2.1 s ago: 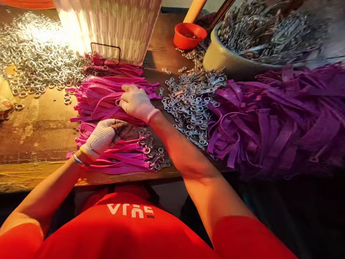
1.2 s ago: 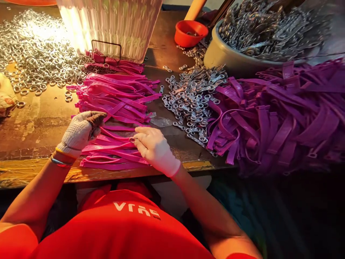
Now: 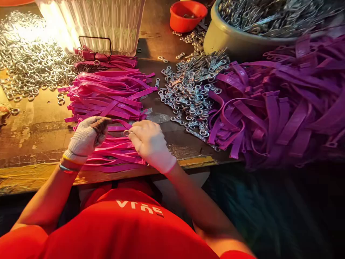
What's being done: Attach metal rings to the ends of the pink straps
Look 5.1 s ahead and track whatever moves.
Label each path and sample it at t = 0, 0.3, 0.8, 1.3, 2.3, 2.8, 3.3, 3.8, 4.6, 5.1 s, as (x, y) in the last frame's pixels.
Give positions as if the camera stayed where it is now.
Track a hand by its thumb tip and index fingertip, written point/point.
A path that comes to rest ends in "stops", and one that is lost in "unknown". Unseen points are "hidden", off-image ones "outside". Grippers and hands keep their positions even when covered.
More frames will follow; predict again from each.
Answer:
handful of metal rings: (99, 135) (81, 157) (84, 154) (82, 155) hidden hidden hidden (112, 155) (111, 173) (110, 168)
pink strap: hidden (101, 125) (89, 128) (92, 140) (120, 173) (121, 170) (103, 145) hidden hidden hidden
metal snap hook: hidden hidden hidden hidden hidden hidden hidden (175, 118) (124, 151) (128, 145)
left hand: (110, 122)/(112, 124) (93, 141)/(96, 138) (91, 138)/(96, 137) (91, 136)/(95, 137) (113, 158)/(109, 165) (120, 159)/(114, 171) unknown
right hand: (128, 135)/(128, 136) (107, 129)/(109, 128) (104, 144)/(110, 146) (109, 163)/(110, 169) (116, 150)/(117, 149) (121, 161)/(122, 156) (129, 152)/(137, 143) (174, 120)/(175, 120) (125, 151)/(119, 140) (126, 146)/(121, 136)

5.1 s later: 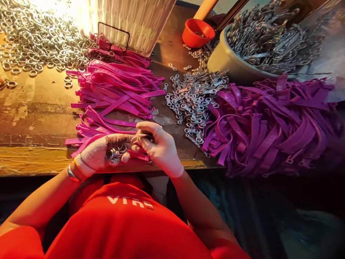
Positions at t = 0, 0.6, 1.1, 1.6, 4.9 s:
metal snap hook: (141, 137) (131, 136) (147, 132) (162, 129) (134, 134)
right hand: (139, 138)/(135, 128) (134, 137)/(129, 132) unknown

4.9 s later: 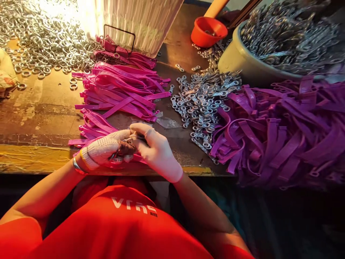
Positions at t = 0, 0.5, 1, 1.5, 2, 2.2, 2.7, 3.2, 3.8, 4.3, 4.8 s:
handful of metal rings: hidden (115, 156) (111, 152) (106, 148) (108, 150) (108, 151) (111, 143) (114, 134) (118, 141) hidden hidden
metal snap hook: (135, 137) (138, 138) (128, 144) (122, 133) (122, 133) (122, 134) (125, 134) (134, 121) (130, 134) hidden hidden
right hand: (133, 140)/(128, 128) (137, 137)/(138, 127) (126, 146)/(125, 139) (120, 131)/(124, 128) (124, 133)/(122, 131) (123, 134)/(120, 128) (128, 133)/(131, 141) (135, 126)/(133, 119) (130, 136)/(133, 140) (123, 131)/(128, 132) (134, 120)/(136, 123)

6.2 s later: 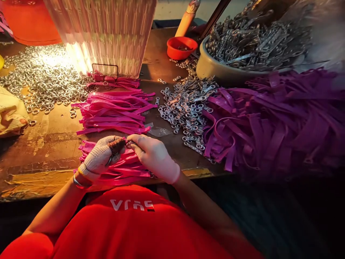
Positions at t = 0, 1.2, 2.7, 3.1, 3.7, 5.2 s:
handful of metal rings: (114, 155) hidden (120, 162) (113, 170) (103, 176) (103, 150)
metal snap hook: (129, 143) hidden (130, 148) (126, 151) (126, 149) (125, 140)
left hand: (127, 137)/(124, 149) (128, 157)/(124, 165) (126, 146)/(128, 152) (121, 153)/(124, 159) (110, 160)/(116, 156) (107, 137)/(107, 138)
right hand: (133, 144)/(126, 140) (129, 158)/(135, 155) (127, 152)/(124, 142) (123, 154)/(124, 147) (122, 152)/(124, 146) (125, 141)/(129, 141)

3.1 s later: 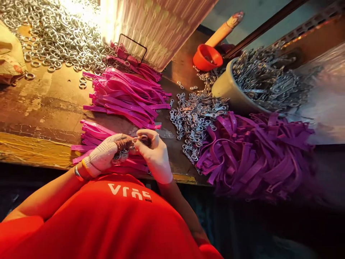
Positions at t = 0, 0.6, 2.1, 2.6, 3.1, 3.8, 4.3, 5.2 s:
handful of metal rings: (121, 155) (109, 158) (113, 131) hidden hidden hidden hidden (104, 140)
pink strap: hidden hidden hidden hidden hidden (128, 126) (124, 136) (98, 119)
metal snap hook: (139, 140) (139, 137) (133, 128) (144, 138) (144, 141) (140, 142) (138, 143) hidden
left hand: (135, 140)/(133, 147) (122, 143)/(127, 141) (120, 119)/(120, 120) (136, 127)/(140, 126) unknown
right hand: (135, 142)/(136, 134) (135, 139)/(138, 134) (134, 129)/(136, 130) (137, 143)/(138, 146) (143, 141)/(142, 137) (143, 140)/(140, 137) (139, 149)/(138, 140) (177, 126)/(178, 127)

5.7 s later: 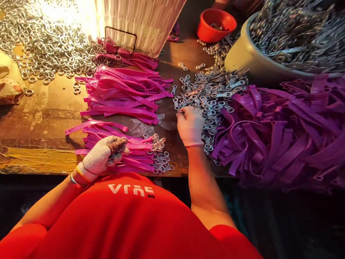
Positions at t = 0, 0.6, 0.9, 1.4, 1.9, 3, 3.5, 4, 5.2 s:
handful of metal rings: (115, 154) (95, 159) (84, 162) (81, 159) (78, 156) hidden hidden (116, 142) (125, 139)
pink strap: (97, 123) (97, 123) (97, 123) (88, 135) (103, 135) (139, 139) (117, 135) hidden hidden
metal snap hook: (179, 112) (124, 151) (98, 142) (65, 138) (101, 147) (132, 152) hidden hidden hidden
metal snap hook: hidden hidden hidden hidden hidden hidden hidden (183, 109) (136, 133)
left hand: (127, 141)/(125, 149) (124, 148)/(118, 160) (89, 148)/(91, 150) (69, 154)/(71, 151) (85, 139)/(89, 145) (133, 157)/(130, 161) (91, 141)/(97, 138) (123, 126)/(131, 131) (137, 126)/(130, 132)
right hand: (178, 113)/(176, 113) (124, 152)/(128, 157) (99, 146)/(104, 148) (64, 139)/(75, 140) (101, 149)/(96, 143) (132, 156)/(135, 151) (140, 150)/(150, 142) (183, 114)/(185, 111) (136, 134)/(134, 134)

